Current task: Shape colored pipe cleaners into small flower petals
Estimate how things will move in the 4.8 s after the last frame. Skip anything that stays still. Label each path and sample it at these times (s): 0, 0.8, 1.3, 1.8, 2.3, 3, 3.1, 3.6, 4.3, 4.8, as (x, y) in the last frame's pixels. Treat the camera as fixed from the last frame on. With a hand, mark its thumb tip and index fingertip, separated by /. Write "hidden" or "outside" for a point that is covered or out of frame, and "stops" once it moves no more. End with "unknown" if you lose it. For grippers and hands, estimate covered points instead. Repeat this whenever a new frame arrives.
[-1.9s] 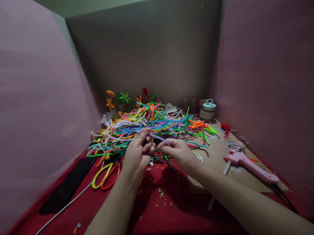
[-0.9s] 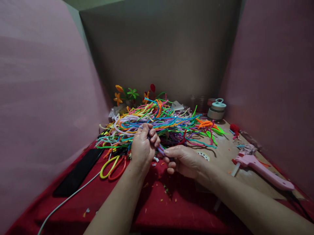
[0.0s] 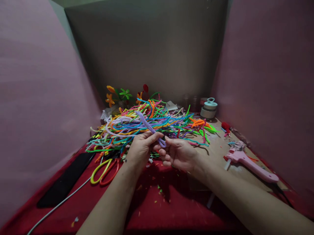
lavender pipe cleaner: (153, 131) (153, 130) (152, 135) (156, 135) (157, 136) (159, 134) stops
left hand: (162, 135)/(163, 138) (162, 135)/(161, 140) (159, 133)/(155, 139) (165, 136)/(161, 139) (164, 135)/(160, 139) (163, 136)/(159, 143) (163, 136)/(159, 143) (164, 137)/(159, 144) (161, 141)/(164, 141) (160, 141)/(164, 141)
right hand: (164, 140)/(158, 146) (161, 142)/(160, 149) (160, 146)/(164, 152) (161, 146)/(164, 151) (162, 146)/(162, 148) (162, 144)/(166, 146) (162, 145)/(165, 147) (163, 143)/(164, 145) (166, 143)/(168, 145) (165, 144)/(167, 146)

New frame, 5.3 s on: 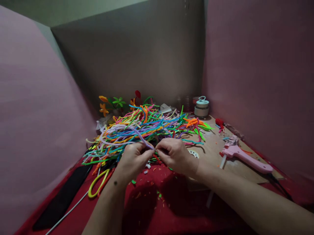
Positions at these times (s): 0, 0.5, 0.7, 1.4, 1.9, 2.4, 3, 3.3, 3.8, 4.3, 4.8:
lavender pipe cleaner: (148, 144) (148, 149) (150, 147) (155, 140) (157, 139) (158, 147) (154, 161) (157, 154) (159, 154) (156, 150) (161, 144)
left hand: (154, 151)/(154, 152) (150, 142)/(148, 142) (153, 145)/(153, 147) (153, 141)/(152, 147) (155, 143)/(156, 144) (153, 145)/(153, 150) (155, 147)/(154, 151) (155, 145)/(153, 149) (156, 145)/(156, 148) (153, 142)/(153, 148) (155, 139)/(156, 144)
right hand: (158, 150)/(156, 155) (157, 143)/(159, 149) (157, 144)/(160, 149) (156, 147)/(158, 151) (158, 146)/(158, 150) (160, 145)/(156, 151) (155, 151)/(158, 157) (155, 151)/(156, 158) (152, 152)/(156, 159) (152, 153)/(157, 160) (156, 143)/(157, 146)

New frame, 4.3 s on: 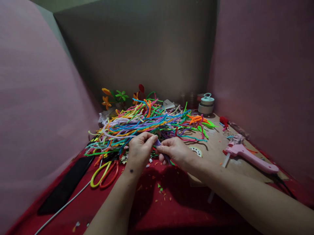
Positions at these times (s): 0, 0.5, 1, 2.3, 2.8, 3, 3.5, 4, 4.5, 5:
lavender pipe cleaner: (159, 144) (164, 138) (172, 131) (166, 133) (165, 135) (165, 135) (162, 138) (161, 137) (163, 137) (165, 133)
left hand: (156, 137)/(156, 142) (159, 133)/(159, 139) (171, 144)/(171, 146) (160, 139)/(162, 132) (163, 142)/(164, 144) (163, 143)/(164, 146) (159, 146)/(160, 148) (161, 146)/(160, 149) (161, 147)/(162, 147) (163, 137)/(156, 133)
right hand: (155, 148)/(160, 154) (160, 138)/(160, 140) (168, 127)/(169, 128) (165, 136)/(166, 137) (167, 141)/(167, 142) (167, 141)/(167, 143) (165, 143)/(161, 148) (163, 142)/(160, 146) (164, 144)/(164, 146) (166, 138)/(165, 138)

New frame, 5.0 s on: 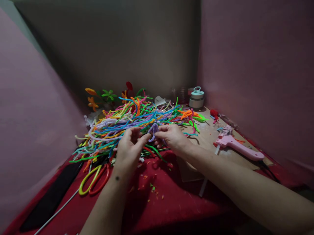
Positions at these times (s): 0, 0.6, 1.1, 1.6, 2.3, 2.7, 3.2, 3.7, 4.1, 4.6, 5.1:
lavender pipe cleaner: (154, 131) (152, 131) (153, 133) (154, 133) (153, 133) (153, 131) (154, 129) (154, 130) (155, 133) (147, 130) (145, 128)
left hand: (151, 136)/(145, 132) (153, 140)/(152, 142) (151, 141)/(150, 144) (151, 138)/(151, 136) (152, 138)/(150, 138) (151, 139)/(150, 140) (147, 139)/(146, 140) (151, 135)/(151, 137) (155, 137)/(153, 143) (145, 133)/(146, 139) (146, 133)/(145, 136)
right hand: (155, 136)/(154, 137) (152, 139)/(153, 139) (151, 138)/(150, 138) (153, 136)/(152, 135) (152, 134)/(152, 135) (152, 134)/(153, 133) (153, 129)/(153, 131) (152, 132)/(153, 134) (152, 132)/(157, 136) (149, 136)/(152, 139) (151, 130)/(152, 130)

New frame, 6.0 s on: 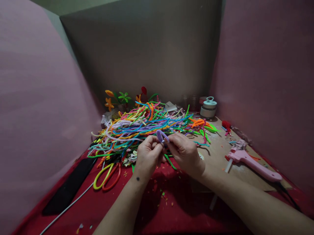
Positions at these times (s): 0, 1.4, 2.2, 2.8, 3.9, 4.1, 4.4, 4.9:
lavender pipe cleaner: (161, 136) (163, 135) (169, 137) (167, 140) (168, 138) (167, 137) (167, 137) (170, 141)
left hand: (164, 144)/(163, 143) (166, 142)/(164, 142) (164, 141)/(163, 143) (164, 146)/(162, 147) (168, 147)/(164, 136) (168, 146)/(162, 135) (167, 144)/(160, 135) (172, 146)/(165, 138)
right hand: (168, 142)/(164, 146) (167, 138)/(165, 139) (167, 135)/(169, 139) (165, 140)/(166, 143) (166, 140)/(169, 140) (166, 140)/(169, 140) (165, 141)/(170, 146) (169, 135)/(173, 139)

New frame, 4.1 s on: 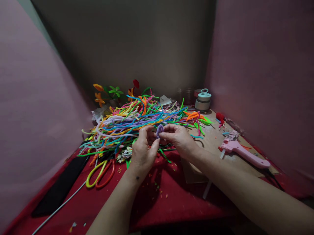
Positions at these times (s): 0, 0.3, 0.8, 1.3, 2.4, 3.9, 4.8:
lavender pipe cleaner: (159, 131) (160, 131) (163, 135) (163, 135) (156, 144) (154, 144) (154, 141)
left hand: (161, 141)/(155, 129) (160, 138)/(153, 129) (165, 140)/(157, 132) (165, 142)/(163, 141) (154, 134)/(155, 135) (156, 141)/(154, 144) (158, 141)/(156, 144)
right hand: (158, 134)/(162, 135) (158, 136)/(163, 140) (161, 129)/(166, 133) (162, 129)/(167, 133) (153, 146)/(158, 151) (157, 148)/(157, 147) (153, 149)/(157, 152)

